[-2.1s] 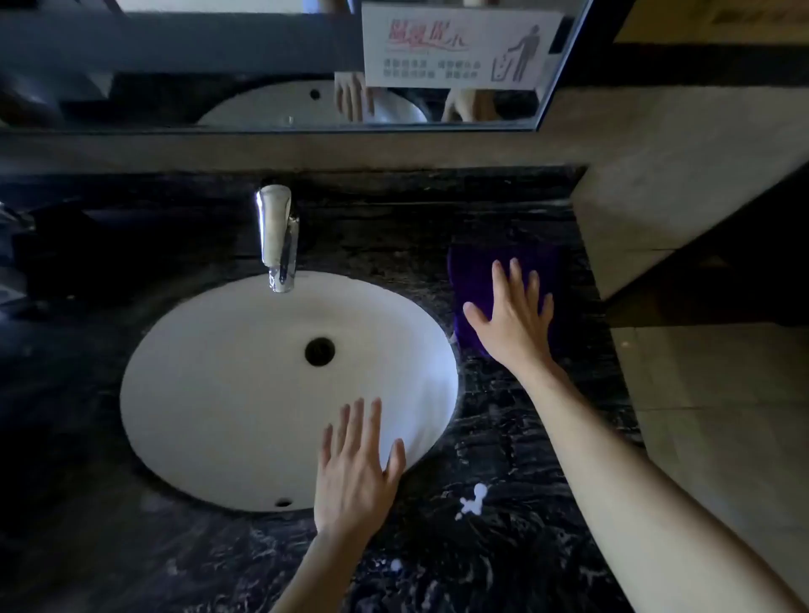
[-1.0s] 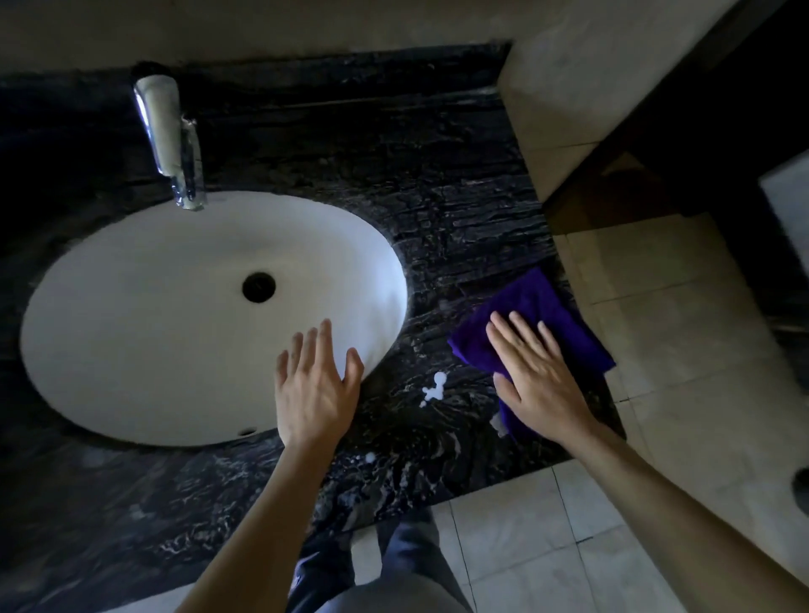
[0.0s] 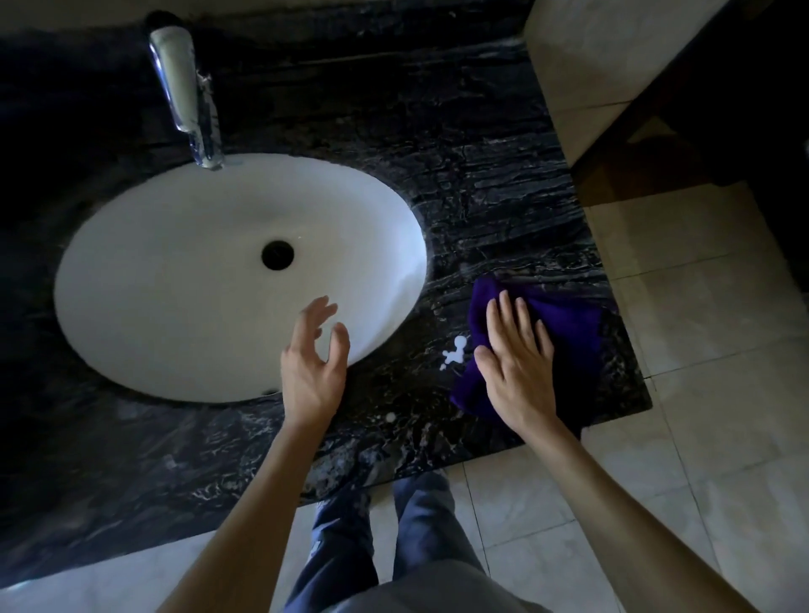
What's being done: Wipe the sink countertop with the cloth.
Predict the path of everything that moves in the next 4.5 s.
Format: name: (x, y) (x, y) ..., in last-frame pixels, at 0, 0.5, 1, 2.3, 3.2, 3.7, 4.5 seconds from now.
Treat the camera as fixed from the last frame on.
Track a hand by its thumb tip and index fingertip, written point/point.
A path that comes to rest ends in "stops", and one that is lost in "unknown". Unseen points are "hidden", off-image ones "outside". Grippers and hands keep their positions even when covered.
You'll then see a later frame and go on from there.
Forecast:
purple cloth: (531, 354) (469, 385) (379, 428) (221, 461) outside outside (62, 414)
left hand: (338, 320)/(328, 299) (253, 385)/(231, 354) (237, 389)/(220, 358) (16, 481)/outside outside outside outside
right hand: (481, 345)/(492, 302) (417, 383)/(427, 331) (312, 431)/(325, 375) (159, 529)/(128, 474) outside outside (6, 506)/outside

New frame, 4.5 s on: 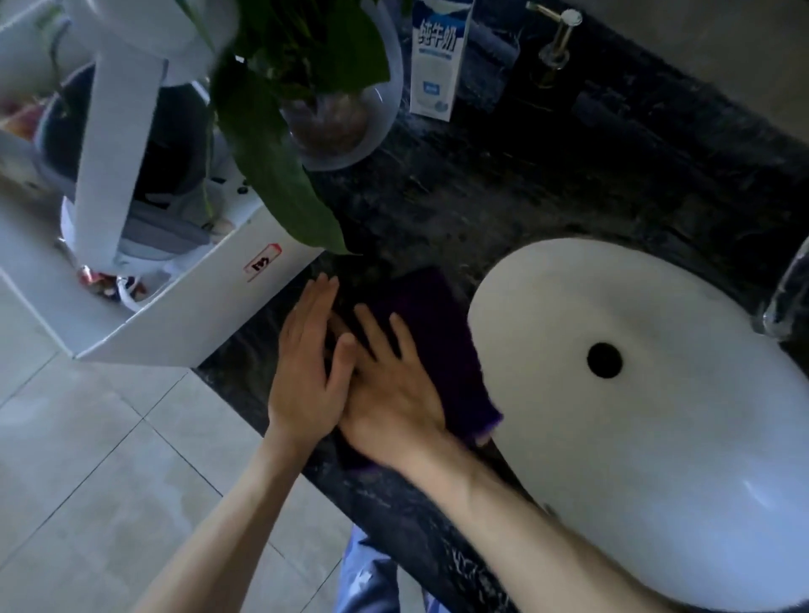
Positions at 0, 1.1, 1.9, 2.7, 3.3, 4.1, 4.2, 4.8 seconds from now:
purple cloth: (415, 367) (443, 297) (647, 226) (688, 255) (765, 335) outside outside outside
left hand: (345, 328)/(334, 279) (381, 297)/(375, 262) (514, 238)/(502, 194) (514, 242)/(504, 199) (574, 233)/(561, 193) (694, 230)/(684, 190) (695, 233)/(685, 192) (687, 232)/(685, 190)
right hand: (331, 397)/(320, 335) (400, 296)/(393, 254) (607, 183)/(632, 154) (653, 238)/(671, 211) (756, 303)/(783, 279) outside outside outside

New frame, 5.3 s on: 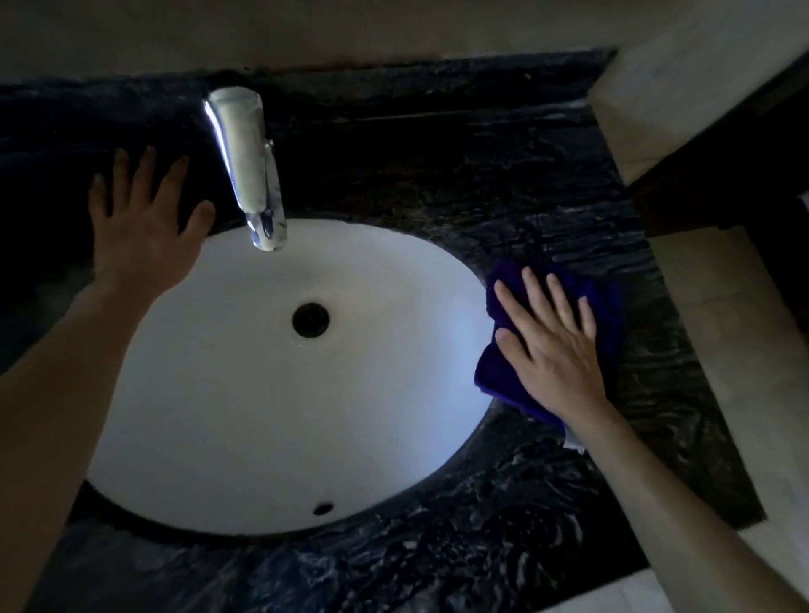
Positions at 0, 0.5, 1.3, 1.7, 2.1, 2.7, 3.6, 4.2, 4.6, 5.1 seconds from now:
purple cloth: (551, 344) (418, 582) (663, 392) (680, 503) (640, 380) (578, 385) (598, 238) (510, 217) (443, 177) (589, 163)
left hand: (204, 207)/(174, 167) (283, 519)/(272, 449) (536, 465)/(517, 402) (520, 460)/(483, 403) (524, 443)/(477, 392) (520, 444)/(477, 397) (516, 452)/(478, 396) (517, 457)/(484, 396) (513, 442)/(475, 412) (518, 459)/(485, 400)
right hand: (504, 335)/(503, 289) (338, 580)/(337, 511) (618, 363)/(625, 322) (624, 490)/(631, 445) (572, 353)/(586, 305) (501, 398)/(502, 347) (556, 215)/(575, 181) (448, 231)/(441, 185) (398, 181)/(383, 147) (583, 134)/(585, 109)

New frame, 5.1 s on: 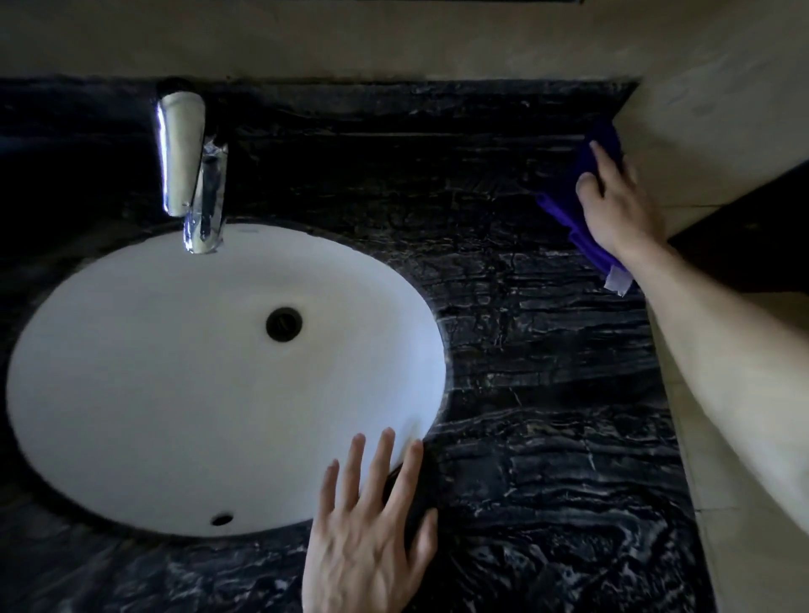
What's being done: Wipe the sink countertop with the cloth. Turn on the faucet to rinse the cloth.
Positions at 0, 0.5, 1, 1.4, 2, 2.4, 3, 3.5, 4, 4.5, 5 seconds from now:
purple cloth: (589, 205) (546, 557) (537, 252) (587, 552) (554, 279) (510, 388) stops
chrome faucet lever: (181, 152) (181, 152) (181, 152) (181, 152) (181, 152) (181, 152) (181, 152) (184, 147) (171, 134) (163, 133) (155, 127)
left hand: (429, 522)/(412, 447) (425, 507)/(402, 441) (428, 506)/(405, 439) (427, 507)/(404, 439) (429, 503)/(406, 437) (428, 506)/(408, 436) (187, 294)/(204, 280) (171, 188)/(204, 203) (157, 165)/(175, 177) (167, 170)/(183, 181) (238, 390)/(255, 389)
right hand: (585, 172)/(595, 145) (477, 587)/(477, 514) (484, 231)/(488, 192) (517, 566)/(520, 502) (497, 278)/(505, 232) (461, 413)/(446, 359) (450, 362)/(468, 310) (456, 363)/(475, 311) (463, 363)/(476, 312) (466, 360)/(476, 311) (421, 394)/(485, 346)

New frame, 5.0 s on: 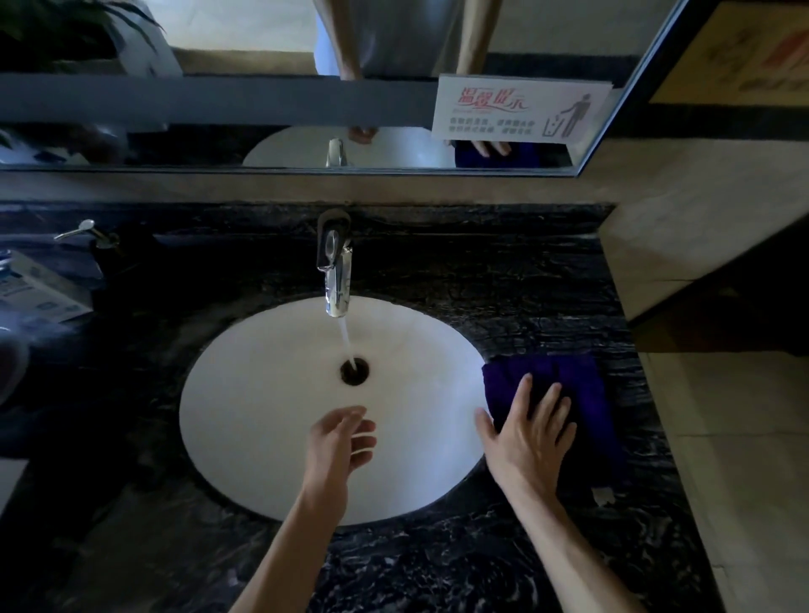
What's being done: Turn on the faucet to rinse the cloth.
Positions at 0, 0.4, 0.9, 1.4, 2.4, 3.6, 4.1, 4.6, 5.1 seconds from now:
purple cloth: (554, 420) (542, 413) (365, 388) (341, 367) (339, 329) (317, 337) (367, 339) (343, 347) (319, 356)
left hand: (359, 415)/(369, 415) (338, 427)/(352, 427) (341, 385)/(357, 389) (318, 362)/(322, 357) (314, 345)/(312, 339) (290, 332)/(293, 328) (343, 333)/(351, 338) unknown
right hand: (481, 423)/(526, 388) (494, 431)/(510, 394) (401, 365)/(389, 355) (382, 339)/(371, 338) (381, 327)/(383, 321) (356, 322)/(348, 328) (391, 319)/(382, 319) (331, 333)/(344, 334) (350, 330)/(347, 350)

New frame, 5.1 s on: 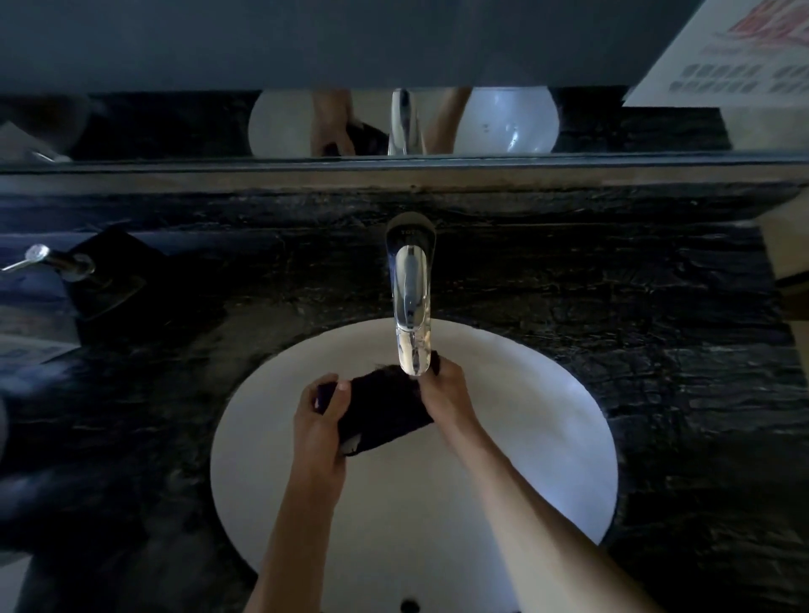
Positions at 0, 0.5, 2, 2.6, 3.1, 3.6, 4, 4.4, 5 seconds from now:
purple cloth: (382, 407) (442, 391) (397, 389) (444, 389) (390, 381) (408, 387) (422, 392) (408, 374) (393, 404)
left hand: (348, 384)/(350, 381) (395, 373)/(411, 371) (345, 369)/(361, 373) (394, 363)/(406, 363) (353, 342)/(364, 345) (401, 369)/(418, 369) (394, 356)/(405, 364) (400, 365)/(415, 361) (360, 393)/(381, 384)
right hand: (411, 354)/(409, 380) (473, 375)/(467, 370) (432, 356)/(426, 359) (482, 364)/(475, 363) (397, 367)/(394, 353) (399, 356)/(407, 364) (444, 354)/(429, 360) (390, 361)/(404, 360) (413, 349)/(412, 374)

